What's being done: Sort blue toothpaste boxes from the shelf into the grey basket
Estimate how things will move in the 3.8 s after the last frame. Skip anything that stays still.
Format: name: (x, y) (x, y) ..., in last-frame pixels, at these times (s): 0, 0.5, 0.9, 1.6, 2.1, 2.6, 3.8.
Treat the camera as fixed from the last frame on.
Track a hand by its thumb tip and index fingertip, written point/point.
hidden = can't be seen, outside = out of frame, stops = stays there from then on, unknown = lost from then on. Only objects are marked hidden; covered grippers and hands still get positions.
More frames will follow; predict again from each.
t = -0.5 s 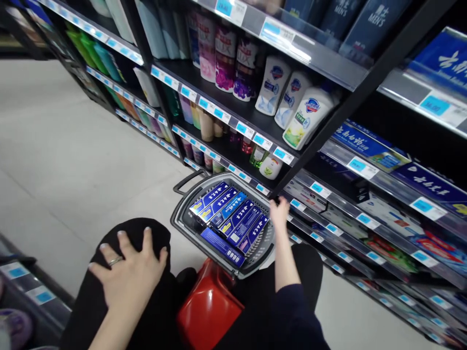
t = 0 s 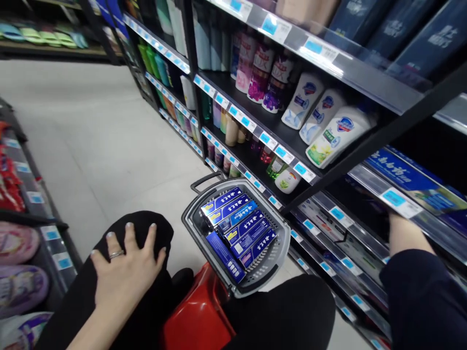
dark blue toothpaste box: (369, 201) (359, 201) (351, 201) (284, 245) (229, 256) (230, 285) (232, 256)
left hand: (163, 248)/(156, 221) (168, 245)/(165, 222) (179, 252)/(184, 240) (207, 264)/(214, 252) (225, 277)/(227, 273) unknown

